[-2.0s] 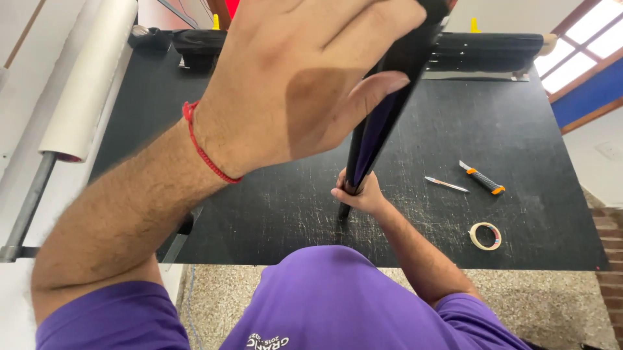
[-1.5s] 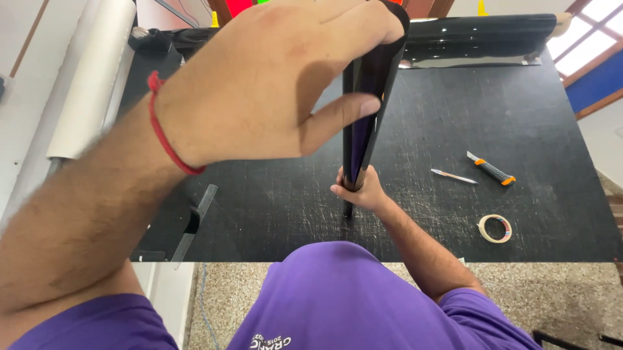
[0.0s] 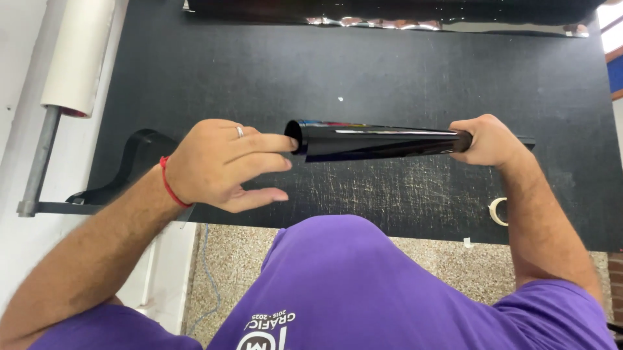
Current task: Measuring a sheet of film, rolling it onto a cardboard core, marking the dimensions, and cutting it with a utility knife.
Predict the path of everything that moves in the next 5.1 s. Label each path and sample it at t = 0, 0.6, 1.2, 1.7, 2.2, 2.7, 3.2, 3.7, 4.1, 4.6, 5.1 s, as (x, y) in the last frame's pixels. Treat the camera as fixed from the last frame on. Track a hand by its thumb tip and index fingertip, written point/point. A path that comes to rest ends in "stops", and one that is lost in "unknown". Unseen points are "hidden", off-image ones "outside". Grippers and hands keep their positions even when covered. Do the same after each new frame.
rolled black film: (419, 142) (420, 146) (448, 113) (446, 128) (422, 178) (419, 214) (407, 195) (405, 178) (403, 169) (398, 172) (413, 181)
small piece of masking tape: (467, 242) (467, 242) (467, 242) (467, 242) (467, 242) (467, 242) (467, 242) (454, 221) (420, 173) (403, 170) (416, 181)
left hand: (290, 195)/(287, 164) (304, 183)/(288, 157) (283, 112)/(289, 113) (276, 101)/(271, 90) (384, 193)/(394, 160) (377, 221)/(385, 203) (365, 211)/(368, 193) (369, 200)/(371, 188) (372, 196)/(371, 179) (372, 196)/(373, 182) (375, 205)/(381, 193)
right hand: (454, 152)/(465, 147) (456, 152)/(459, 146) (484, 96)/(494, 110) (476, 135)/(476, 132) (413, 179)/(413, 173) (406, 214)/(404, 206) (474, 235)/(473, 247) (454, 227)/(457, 224) (419, 173)/(427, 178) (403, 171)/(415, 173) (407, 188)/(417, 163)

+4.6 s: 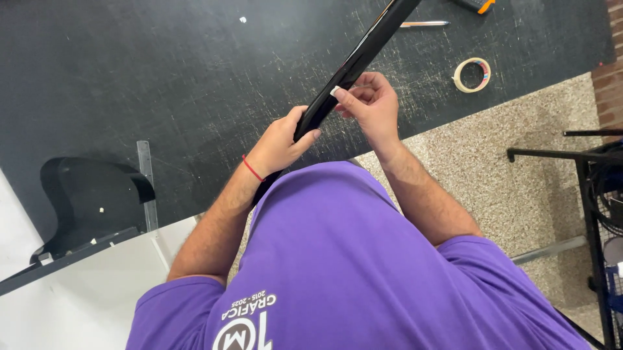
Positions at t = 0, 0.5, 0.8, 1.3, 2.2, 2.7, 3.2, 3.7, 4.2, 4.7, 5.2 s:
rolled black film: (334, 91) (349, 100) (363, 102) (366, 105) (365, 110) (393, 105) (369, 95) (89, 115) (165, 193) (182, 198) (213, 212)
small piece of masking tape: (335, 90) (348, 103) (354, 107) (364, 115) (360, 116) (389, 108) (361, 109) (69, 122) (170, 199) (188, 205) (218, 214)
ballpoint pen: (422, 23) (422, 23) (422, 23) (422, 23) (422, 23) (422, 23) (422, 23) (419, 21) (254, 145) (275, 160) (304, 156)
left hand: (316, 133)/(313, 115) (320, 143)/(323, 126) (328, 145)/(325, 115) (327, 143)/(323, 117) (333, 157)/(337, 137) (361, 154)/(364, 150) (338, 153)/(335, 134) (170, 157)/(145, 140) (220, 179)/(204, 169) (192, 221)/(171, 191) (209, 236)/(203, 205)
right hand: (336, 91)/(352, 85) (342, 114)/(345, 76) (346, 108)/(355, 78) (381, 95)/(374, 73) (364, 126)/(372, 83) (382, 125)/(389, 88) (384, 85)/(383, 62) (431, 25)/(425, 18) (244, 189)/(243, 154) (273, 199)/(270, 171) (305, 200)/(299, 172)

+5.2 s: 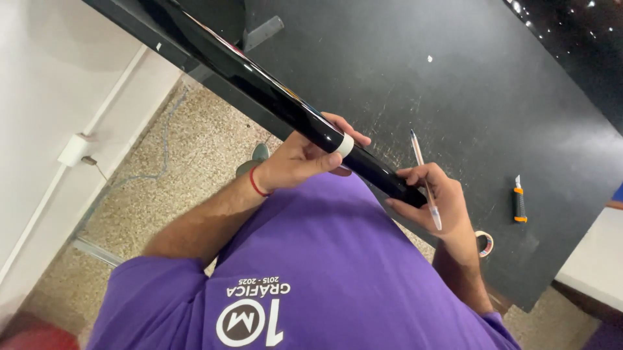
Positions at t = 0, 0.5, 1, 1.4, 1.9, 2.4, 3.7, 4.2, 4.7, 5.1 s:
rolled black film: (331, 136) (340, 165) (338, 167) (337, 164) (337, 165) (338, 168) (338, 176) (339, 180) (339, 183) (342, 178)
small piece of masking tape: (346, 145) (354, 173) (353, 174) (351, 172) (351, 173) (352, 176) (351, 183) (351, 185) (351, 188) (354, 183)
ballpoint pen: (425, 180) (437, 220) (421, 205) (416, 203) (416, 202) (416, 204) (425, 201) (425, 200) (423, 198) (454, 198)
left hand: (341, 155)/(352, 128) (351, 182)/(360, 158) (355, 190)/(361, 160) (357, 188)/(361, 157) (358, 191)/(363, 161) (354, 193)/(362, 165) (351, 199)/(361, 171) stops
right hand: (386, 204)/(410, 185) (397, 209)/(404, 187) (361, 182)/(365, 181) (356, 179)/(361, 181) (358, 178)/(363, 184) (358, 180)/(363, 184) (362, 184)/(367, 187) (363, 186)/(367, 190) (363, 183)/(366, 187) (403, 176)/(397, 170)

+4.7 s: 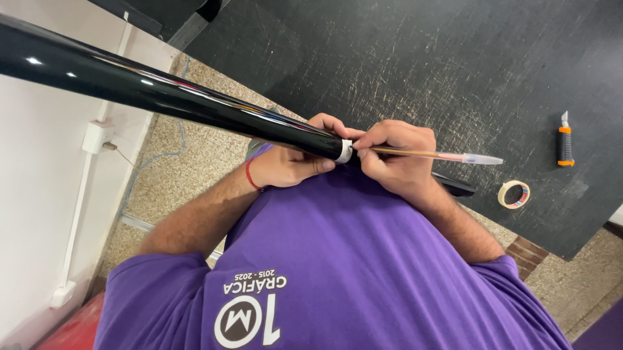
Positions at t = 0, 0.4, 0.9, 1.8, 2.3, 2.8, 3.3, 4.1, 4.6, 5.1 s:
rolled black film: (331, 146) (330, 142) (354, 90) (431, 226) outside outside outside outside outside outside
small piece of masking tape: (346, 151) (345, 146) (374, 103) (441, 262) outside outside outside outside outside outside
ballpoint pen: (428, 155) (466, 152) (461, 186) (350, 313) outside outside outside outside outside outside
left hand: (341, 163)/(350, 135) (340, 161)/(351, 133) (367, 115)/(383, 74) (458, 285)/(483, 275) outside outside outside outside outside outside
right hand: (359, 143)/(362, 148) (405, 130)/(398, 124) (423, 180)/(452, 163) (354, 305)/(378, 303) outside outside outside outside outside outside

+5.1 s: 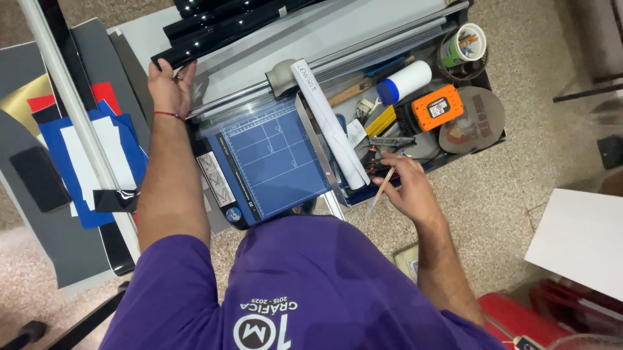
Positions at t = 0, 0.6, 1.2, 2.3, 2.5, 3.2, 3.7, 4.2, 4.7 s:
rolled black film: (277, 13) (293, 20) (270, 14) (270, 14) hidden hidden hidden hidden hidden
small piece of masking tape: (282, 12) (297, 20) hidden hidden hidden hidden hidden hidden hidden
ballpoint pen: (384, 185) (378, 189) (364, 184) (198, 238) (156, 333) outside outside outside outside
left hand: (159, 58)/(165, 54) (176, 48)/(180, 44) (198, 62)/(183, 62) (224, 341)/(215, 334) outside outside outside outside outside
right hand: (374, 182)/(381, 160) (369, 188)/(376, 167) (355, 187)/(359, 166) (233, 215)/(243, 208) (201, 286)/(200, 277) outside outside outside outside

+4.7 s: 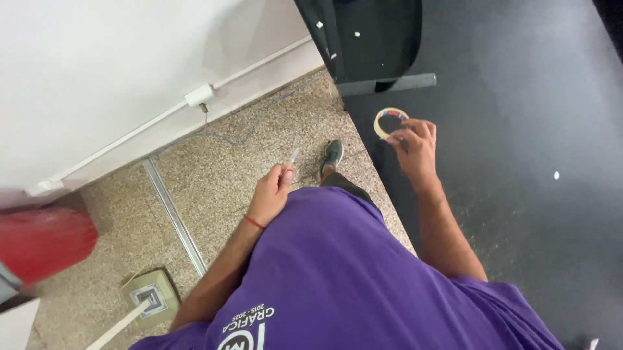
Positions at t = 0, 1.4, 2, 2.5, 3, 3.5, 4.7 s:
ballpoint pen: (290, 164) (325, 19) (336, 23) (324, 19) (374, 44) (379, 22) hidden
masking tape roll: (391, 124) outside outside outside outside outside hidden
narrow strip of dark film: (417, 29) (417, 29) (417, 29) (400, 22) (477, 94) (446, 128) (330, 337)
left hand: (289, 172)/(291, 171) (325, 37)/(316, 47) (331, 56)/(337, 41) (321, 52)/(325, 49) (366, 57)/(365, 56) (412, 99)/(418, 126) outside
right hand: (387, 138)/(394, 135) (350, 50)/(352, 45) (331, 66)/(331, 61) (403, 69)/(419, 67) (480, 93)/(501, 82) (407, 139)/(413, 133) outside

